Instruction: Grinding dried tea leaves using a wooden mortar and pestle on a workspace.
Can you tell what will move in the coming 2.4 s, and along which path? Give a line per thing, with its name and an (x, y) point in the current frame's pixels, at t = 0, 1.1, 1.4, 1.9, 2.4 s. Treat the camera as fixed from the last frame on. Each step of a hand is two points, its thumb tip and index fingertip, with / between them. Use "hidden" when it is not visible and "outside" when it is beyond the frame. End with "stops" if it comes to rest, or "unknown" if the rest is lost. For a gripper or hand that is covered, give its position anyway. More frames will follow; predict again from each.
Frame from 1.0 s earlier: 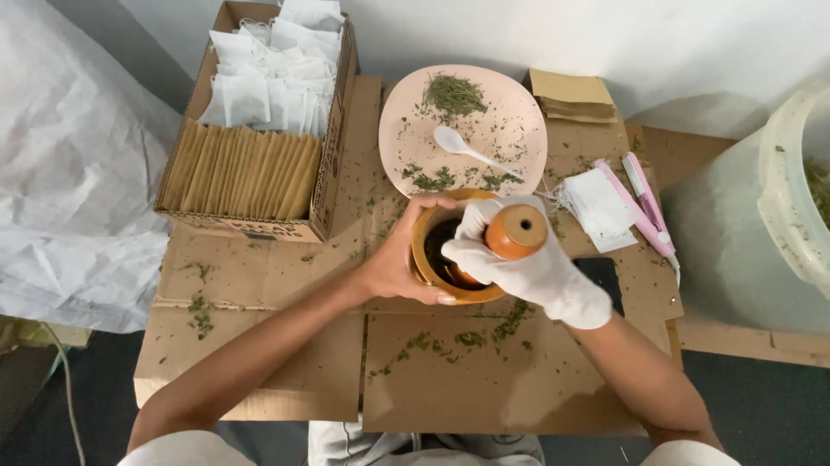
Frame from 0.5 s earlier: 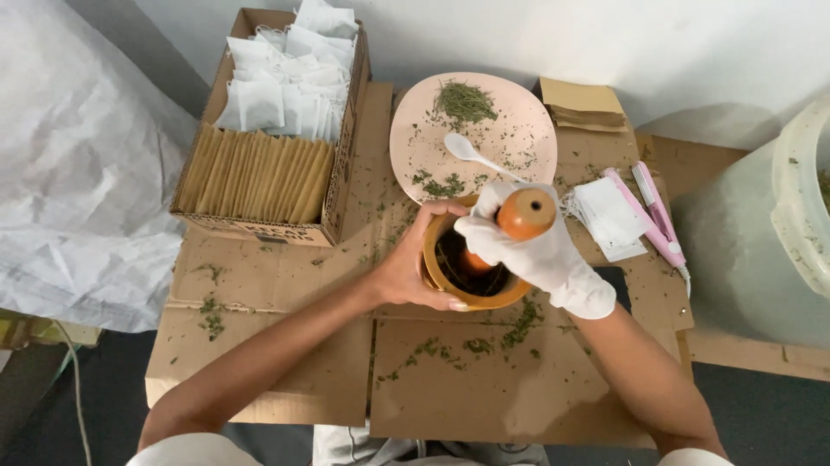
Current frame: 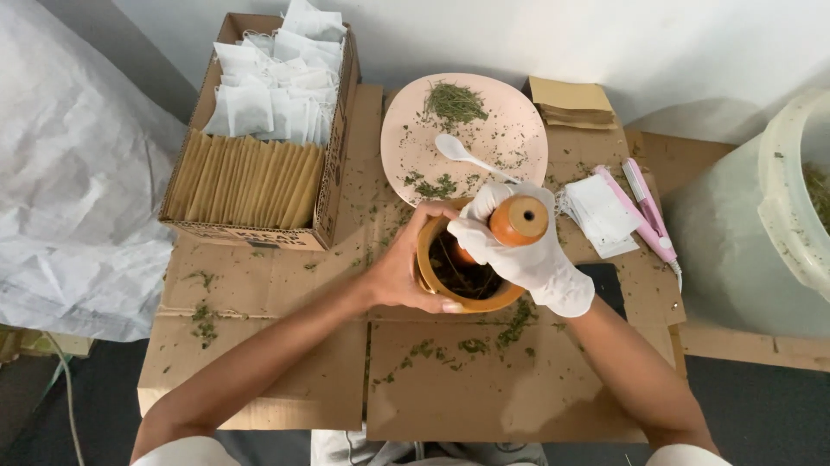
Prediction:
orange wooden pestle: (501, 233) (504, 236) (521, 252) (534, 241) (520, 250)
right hand: (458, 220)/(479, 245) (456, 234)/(473, 244) (455, 223)/(477, 232) (489, 226)/(498, 229) (525, 211)/(549, 229)

